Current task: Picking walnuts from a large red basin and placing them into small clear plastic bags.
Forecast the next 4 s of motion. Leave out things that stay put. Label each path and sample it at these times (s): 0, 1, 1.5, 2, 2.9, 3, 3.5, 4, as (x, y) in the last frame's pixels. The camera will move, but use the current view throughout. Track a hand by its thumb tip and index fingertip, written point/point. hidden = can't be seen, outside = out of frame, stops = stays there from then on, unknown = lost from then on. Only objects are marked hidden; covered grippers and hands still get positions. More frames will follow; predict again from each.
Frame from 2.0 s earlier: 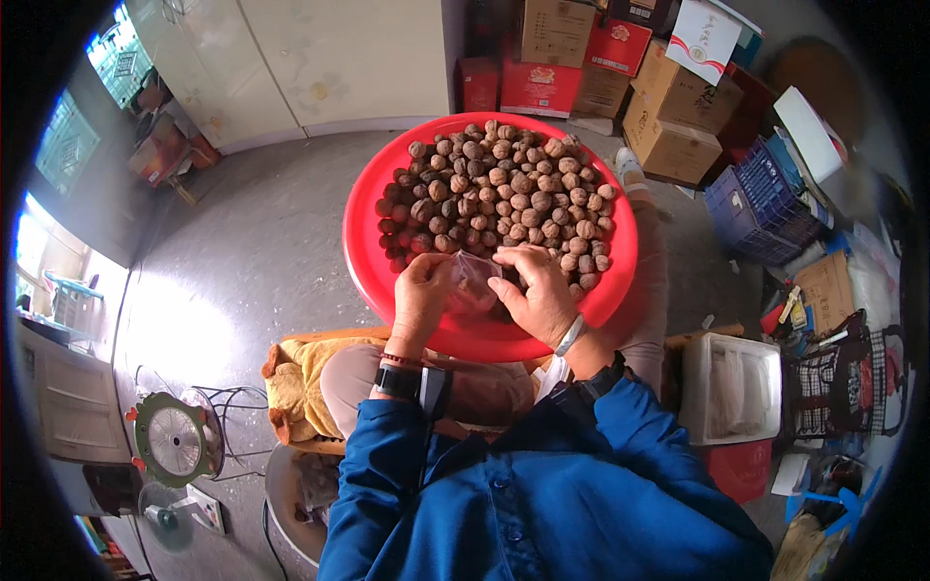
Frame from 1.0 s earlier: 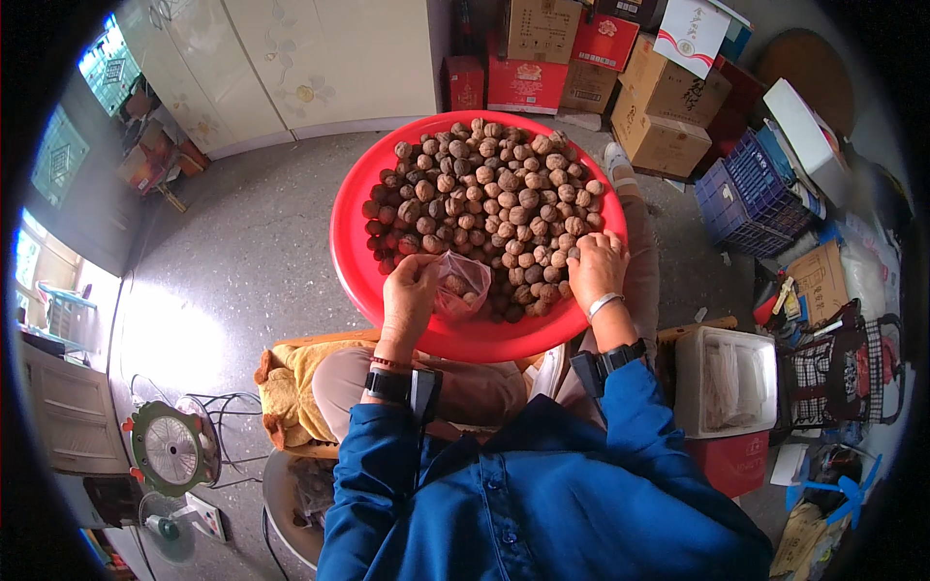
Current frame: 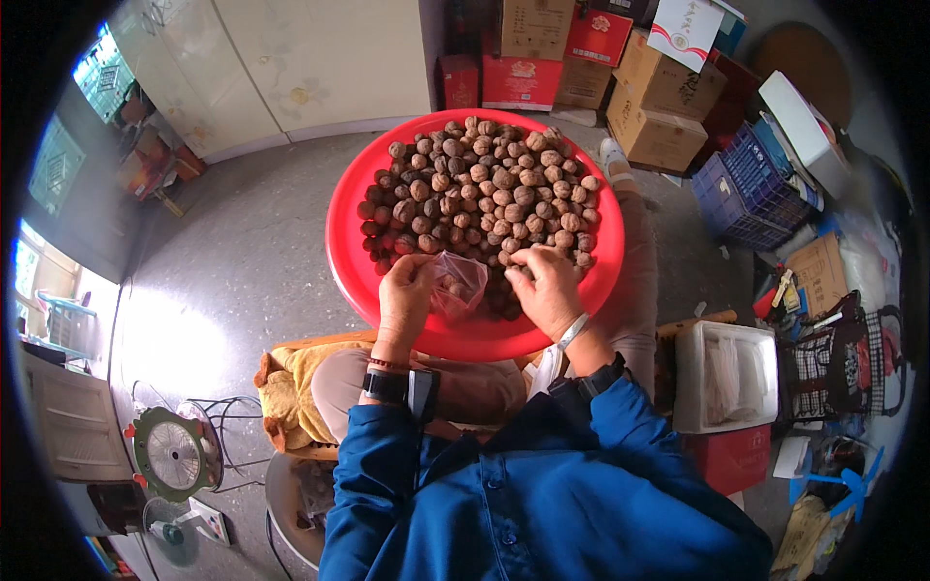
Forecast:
brown walnut: hidden hidden (513, 249) (559, 256) hidden hidden hidden hidden
right hand: (510, 269)/(517, 255) (585, 251)/(588, 242) (514, 252)/(520, 239) (557, 251)/(562, 246) (568, 259)/(567, 251) (569, 258)/(570, 244) (486, 263)/(494, 249) (489, 290)/(494, 292)

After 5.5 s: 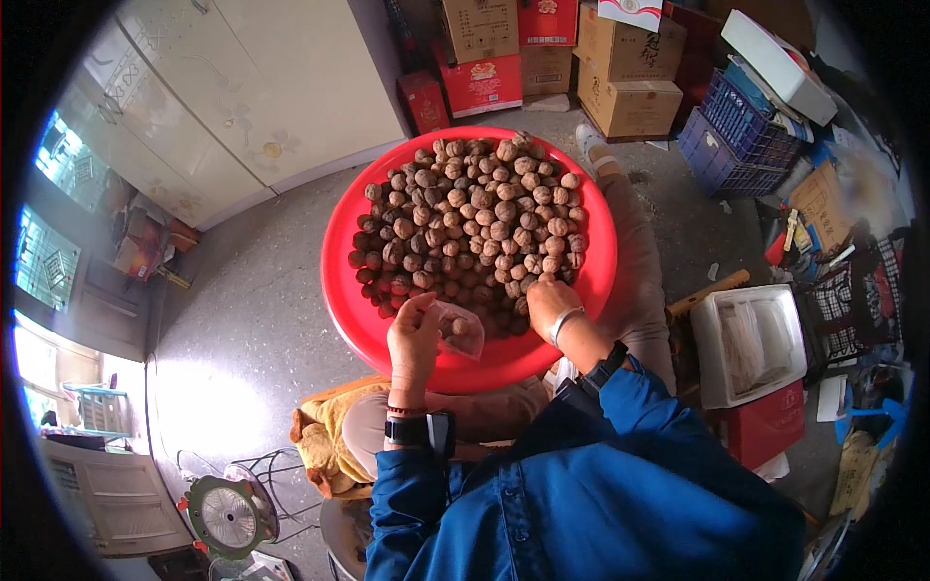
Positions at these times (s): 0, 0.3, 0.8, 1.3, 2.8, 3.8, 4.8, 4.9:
left hand: (435, 303)/(434, 293) (436, 304)/(435, 293) (427, 301)/(431, 295) (417, 301)/(423, 296) stops
right hand: (538, 297)/(536, 291) (539, 305)/(536, 304) (538, 307)/(533, 304) (495, 331)/(488, 324) (489, 348)/(492, 341) (456, 307)/(445, 293) (458, 278)/(460, 276) (459, 278)/(463, 276)

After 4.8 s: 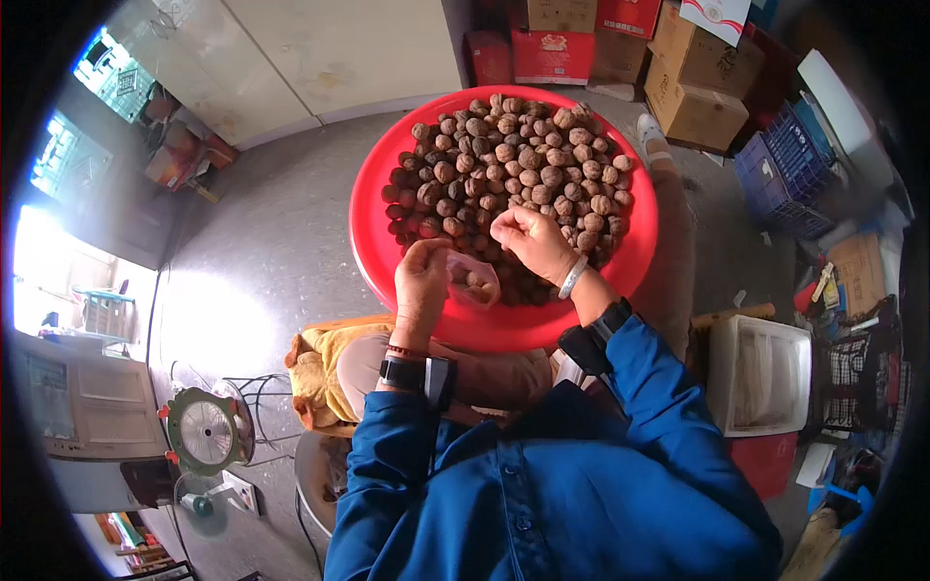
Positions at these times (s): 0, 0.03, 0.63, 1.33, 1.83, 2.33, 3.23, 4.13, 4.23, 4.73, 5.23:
brown walnut: hidden hidden hidden hidden hidden hidden hidden hidden (501, 242) (476, 253) (486, 259)
right hand: (492, 231)/(494, 230) (493, 232)/(497, 232) (510, 298)/(511, 293) (513, 310)/(504, 304) (483, 243)/(490, 230) (494, 239)/(504, 237) (517, 306)/(515, 304) (500, 257)/(511, 251) (495, 240)/(507, 235) (478, 251)/(483, 242) (478, 265)/(475, 250)

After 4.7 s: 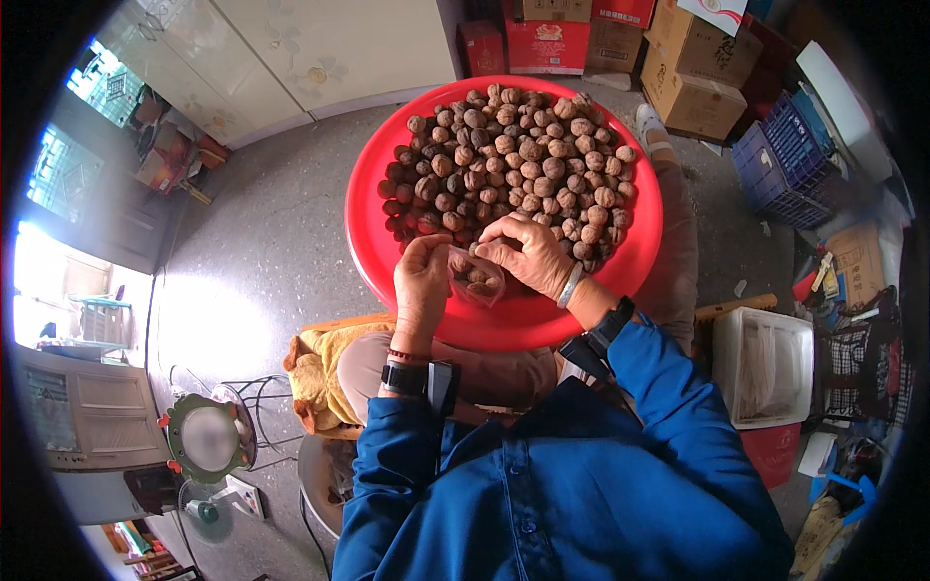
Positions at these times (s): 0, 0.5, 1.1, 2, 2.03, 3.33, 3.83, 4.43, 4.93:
left hand: (444, 240)/(451, 238) (445, 239)/(451, 237) (445, 240)/(452, 237) (445, 237)/(452, 233) (445, 237)/(451, 233) (441, 238)/(446, 237) (442, 242)/(447, 238) (449, 243)/(454, 239) (481, 257)/(476, 225)
right hand: (480, 247)/(485, 237) (480, 261)/(477, 246) (475, 271)/(472, 248) (487, 254)/(474, 241) (488, 254)/(474, 242) (500, 244)/(505, 242) (498, 280)/(511, 241) (510, 278)/(520, 271) (523, 269)/(517, 261)

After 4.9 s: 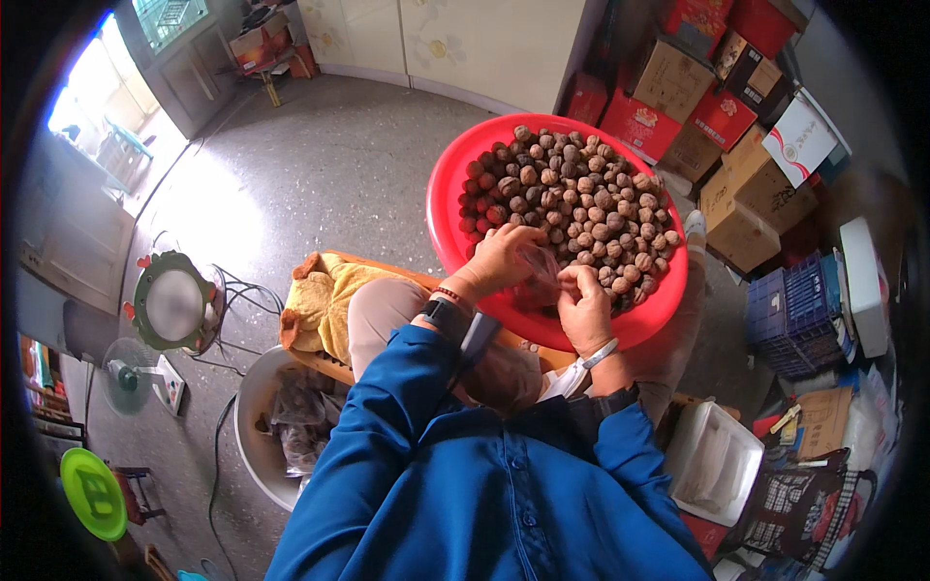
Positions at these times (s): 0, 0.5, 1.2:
small clear plastic bag: (536, 277) (544, 287) (546, 295)
left hand: (532, 260)/(541, 233) (538, 264)/(534, 255) (541, 277)/(542, 272)

